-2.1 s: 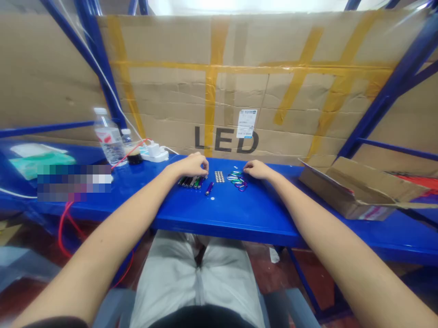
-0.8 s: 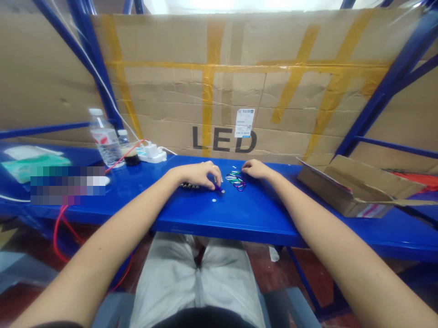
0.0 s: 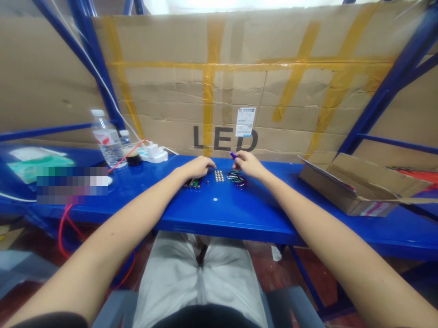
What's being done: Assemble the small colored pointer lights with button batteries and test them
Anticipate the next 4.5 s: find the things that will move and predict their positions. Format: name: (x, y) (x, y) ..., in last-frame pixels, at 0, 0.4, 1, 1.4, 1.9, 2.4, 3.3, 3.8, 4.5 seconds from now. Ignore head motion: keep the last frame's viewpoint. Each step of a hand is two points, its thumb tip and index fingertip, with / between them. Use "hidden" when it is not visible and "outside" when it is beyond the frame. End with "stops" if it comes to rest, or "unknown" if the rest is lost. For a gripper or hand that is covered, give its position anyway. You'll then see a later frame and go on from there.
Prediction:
purple pointer light: (234, 157) (233, 158) (233, 157) (232, 157) (233, 156) (232, 157) (229, 163) stops
left hand: (208, 167)/(217, 169) (207, 169)/(216, 172) (205, 169)/(218, 167) (205, 169)/(220, 167) (205, 165)/(210, 167) (203, 169)/(205, 170) (211, 163)/(214, 164) (225, 166)/(226, 166) (226, 166)/(227, 166)
right hand: (237, 159)/(233, 159) (235, 160)/(233, 163) (235, 160)/(232, 162) (235, 160)/(232, 162) (235, 160)/(233, 161) (234, 162)/(232, 161) (231, 166)/(227, 164) stops

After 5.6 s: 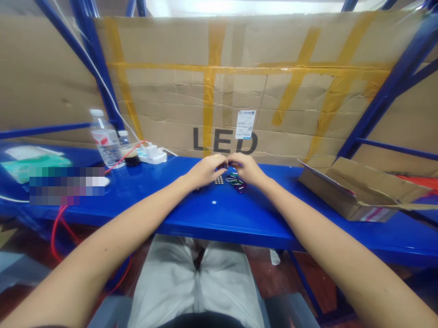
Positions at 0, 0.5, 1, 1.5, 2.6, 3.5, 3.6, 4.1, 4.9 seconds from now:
right hand: (234, 166)/(225, 166) (235, 163)/(225, 164) (234, 164)/(226, 164) (228, 171)/(228, 166) (224, 160)/(231, 162) (230, 153)/(238, 161) (230, 153)/(238, 161) (231, 156)/(237, 160) (231, 161)/(235, 161)

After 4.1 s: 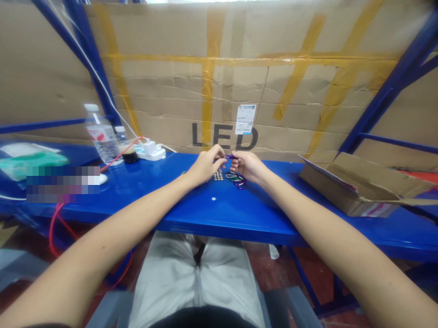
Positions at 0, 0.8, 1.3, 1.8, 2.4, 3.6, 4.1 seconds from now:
left hand: (226, 161)/(223, 159) (226, 159)/(226, 156) (228, 160)/(227, 158) (229, 165)/(228, 163) (229, 162)/(229, 161) (212, 158)/(218, 159) (207, 168)/(209, 169)
right hand: (230, 151)/(237, 156) (230, 157)/(234, 157) (231, 148)/(239, 154) (232, 147)/(240, 157) (232, 145)/(239, 155) (233, 167)/(234, 160) (231, 169)/(233, 161)

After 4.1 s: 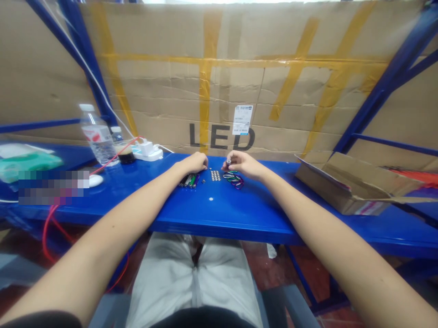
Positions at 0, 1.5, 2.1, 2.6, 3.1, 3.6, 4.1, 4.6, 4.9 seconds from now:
left hand: (205, 168)/(207, 170) (223, 166)/(228, 165) (224, 167)/(228, 166) (208, 163)/(215, 164) (205, 169)/(209, 171) (204, 169)/(208, 170) (220, 163)/(224, 163) (223, 166)/(228, 165) (215, 162)/(222, 162)

